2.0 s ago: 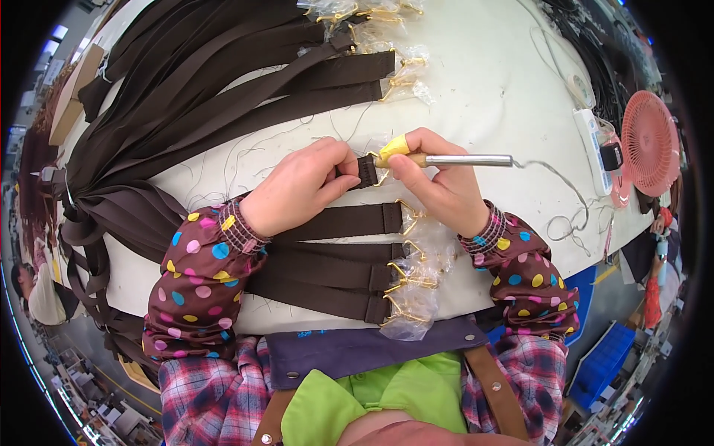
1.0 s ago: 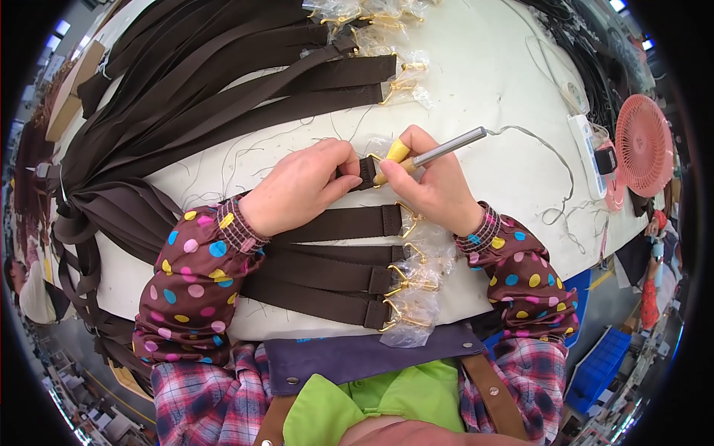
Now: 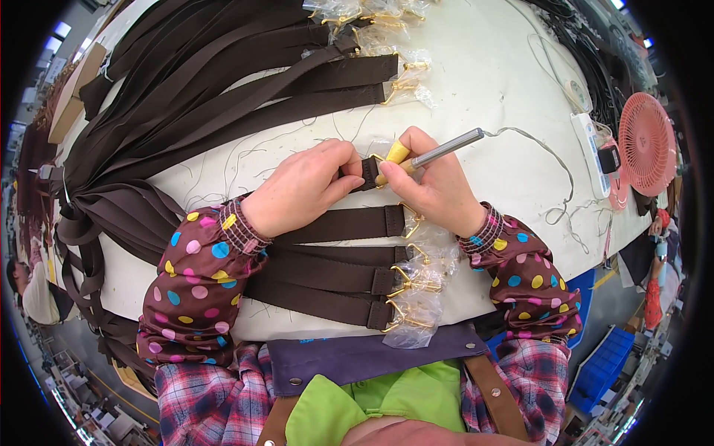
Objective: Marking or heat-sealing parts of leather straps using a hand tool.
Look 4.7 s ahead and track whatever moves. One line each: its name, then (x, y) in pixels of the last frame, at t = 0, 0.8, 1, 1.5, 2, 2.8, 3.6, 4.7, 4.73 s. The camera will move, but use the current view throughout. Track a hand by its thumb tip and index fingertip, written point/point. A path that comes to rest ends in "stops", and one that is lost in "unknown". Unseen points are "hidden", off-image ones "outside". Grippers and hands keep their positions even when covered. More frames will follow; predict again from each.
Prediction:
corded heat pen: (434, 154) (431, 156) (430, 157) (427, 156) (429, 144) (425, 144) (417, 138) (426, 164) (422, 169)
brown strap with gold clasp: (365, 175) (362, 176) (361, 176) (361, 176) (349, 179) (346, 178) (335, 181) (329, 182) (329, 182)
right hand: (380, 169)/(400, 162) (374, 174)/(392, 166) (372, 173)/(391, 165) (371, 172)/(390, 165) (375, 152)/(393, 148) (373, 152)/(391, 146) (364, 149)/(380, 144) (380, 151)/(389, 138) (381, 153)/(389, 138)

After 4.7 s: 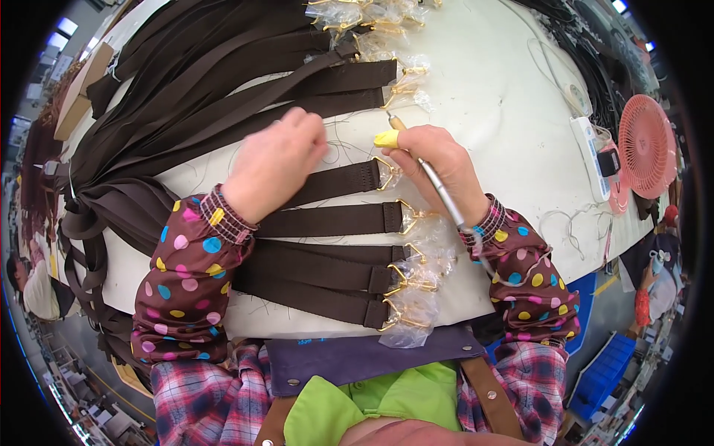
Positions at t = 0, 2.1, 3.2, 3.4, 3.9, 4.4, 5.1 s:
corded heat pen: (428, 171) (436, 159) (447, 152) (447, 153) (441, 154) (437, 154) (438, 149)
brown strap with gold clasp: (335, 183) (361, 187) (339, 186) (367, 184) (355, 193) (353, 193) (349, 188)
left hand: (322, 150)/(312, 144) (358, 181)/(349, 176) (312, 152)/(317, 139) (359, 188)/(368, 173) (364, 185)/(366, 173) (366, 183)/(367, 173) (362, 165)/(353, 160)
right hand: (389, 155)/(397, 141) (383, 175)/(400, 166) (392, 162)/(408, 161) (392, 164)/(409, 162) (385, 168)/(404, 164) (383, 170)/(403, 165) (383, 158)/(404, 152)

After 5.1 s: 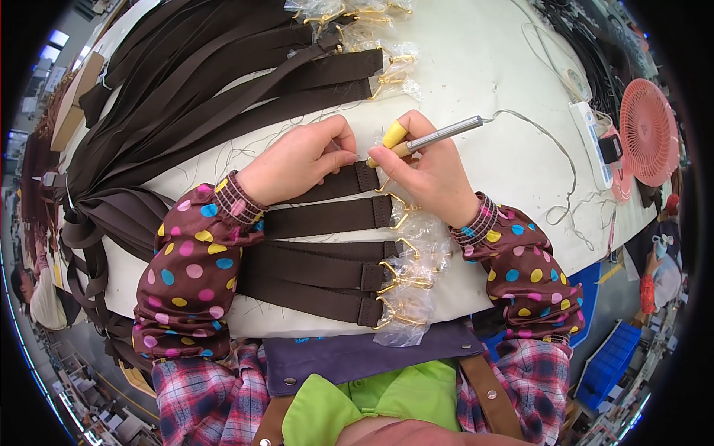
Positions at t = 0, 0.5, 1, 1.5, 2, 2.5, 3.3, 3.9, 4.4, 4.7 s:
corded heat pen: (428, 139) (423, 139) (422, 139) (429, 137) (433, 150) (438, 163) (447, 183) (466, 150) (485, 140) (481, 140)
brown strap with gold clasp: (339, 184) (337, 184) (337, 184) (352, 184) (351, 180) (349, 175) (346, 200) hidden hidden hidden
small bunch of brown straps: (303, 270) (303, 270) (303, 270) (303, 270) (303, 270) (303, 270) (303, 270) (302, 208) (258, 224) (87, 209)

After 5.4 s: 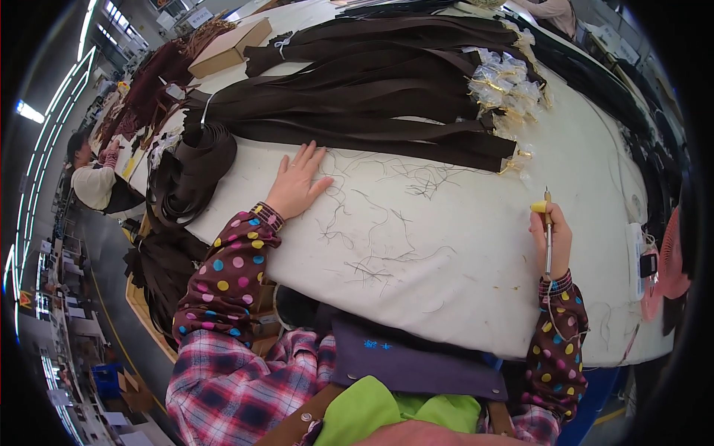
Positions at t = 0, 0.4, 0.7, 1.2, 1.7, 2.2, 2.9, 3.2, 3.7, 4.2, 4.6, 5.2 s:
brown strap with gold clasp: (430, 152) (430, 152) (430, 152) (430, 152) (430, 152) (430, 152) (430, 152) (430, 152) (411, 156) (399, 167) (434, 172) (433, 212)
brown strap with gold clasp: (469, 142) (469, 142) (469, 142) (469, 142) (469, 142) (469, 142) (469, 142) (469, 142) (464, 147) (416, 145) (451, 150) (462, 154)
left hand: (330, 180)/(320, 148) (450, 294)/(470, 241) (466, 225)/(481, 195) (317, 292)/(330, 263) (286, 151)/(277, 135) (341, 140)/(328, 120) (224, 136)/(211, 130) (223, 146)/(219, 146) (264, 145)/(259, 130) (278, 172)/(271, 161) (406, 189)/(407, 160) (441, 147)/(434, 142)
right hand: (534, 214)/(535, 210) (532, 214)/(534, 209) (529, 215)/(534, 206) (541, 210)/(542, 204) (547, 212)/(547, 208) (541, 224)/(541, 222) (543, 224)/(543, 223) unknown

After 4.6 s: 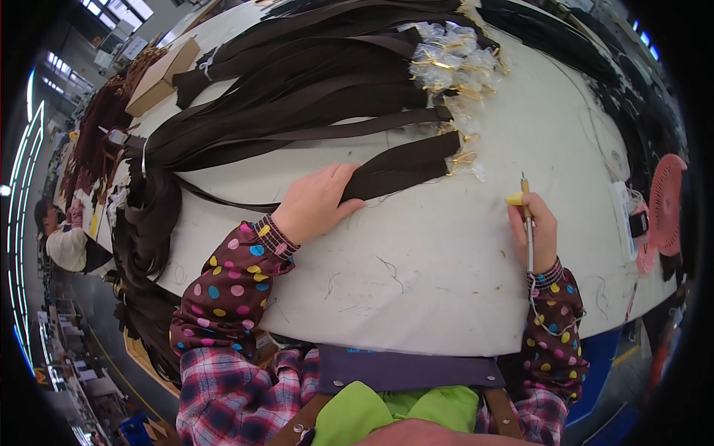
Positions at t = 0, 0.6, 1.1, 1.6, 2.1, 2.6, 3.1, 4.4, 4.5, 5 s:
corded heat pen: (528, 223) (532, 224) (531, 222) (534, 220) (532, 230) (528, 233) (533, 224) (484, 189) (491, 191) (469, 246)
brown strap with gold clasp: (385, 184) (389, 240) (389, 240) (389, 240) (389, 240) (389, 240) (389, 240) (389, 240) (389, 240) (424, 242)
brown strap with gold clasp: (402, 155) (413, 167) (413, 167) (413, 167) (413, 167) (413, 167) (413, 167) (414, 179) (415, 174) (382, 186)
large bundle of brown straps: (296, 103) (296, 103) (306, 97) (301, 132) (291, 143) (280, 157) (300, 135) stops
left hand: (360, 201)/(356, 168) (391, 146)/(383, 142) (313, 75)/(296, 70) (298, 107)/(280, 101) (279, 126)/(274, 112) (270, 138)/(266, 123) (400, 200)/(422, 162) (387, 173)/(416, 158) (388, 171)/(417, 155) (409, 254)/(412, 224)
right hand: (512, 210)/(514, 204) (515, 208)/(523, 201) (516, 208)/(521, 203) (520, 199)/(520, 194) (514, 212)/(520, 204) (508, 216)/(512, 210) (516, 207)/(519, 195) (454, 189)/(469, 167) (462, 188)/(477, 167) (447, 250)/(457, 230)

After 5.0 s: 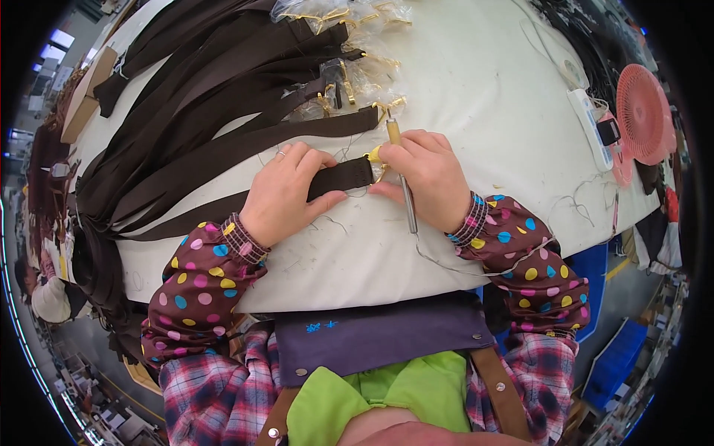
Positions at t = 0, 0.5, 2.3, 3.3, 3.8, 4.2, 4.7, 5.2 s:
corded heat pen: (403, 174) (409, 179) (410, 183) (414, 175) (414, 180) (410, 183) (461, 149) (435, 155)
brown strap with gold clasp: (335, 178) (340, 185) (330, 186) (270, 197) (285, 193) (292, 193) (354, 180) (361, 175)
left hand: (338, 197)/(332, 164) (331, 200)/(327, 170) (299, 149)/(294, 155) (344, 180)/(369, 159) (351, 215)/(364, 207) (348, 220)/(352, 217) (350, 203)/(352, 173) (352, 192)/(349, 183)
right hand: (379, 184)/(383, 158) (390, 179)/(385, 166) (397, 175)/(390, 170) (392, 167)/(392, 157) (394, 173)/(393, 162) (398, 174)/(387, 166) (418, 141)/(400, 131) (377, 174)/(395, 163)

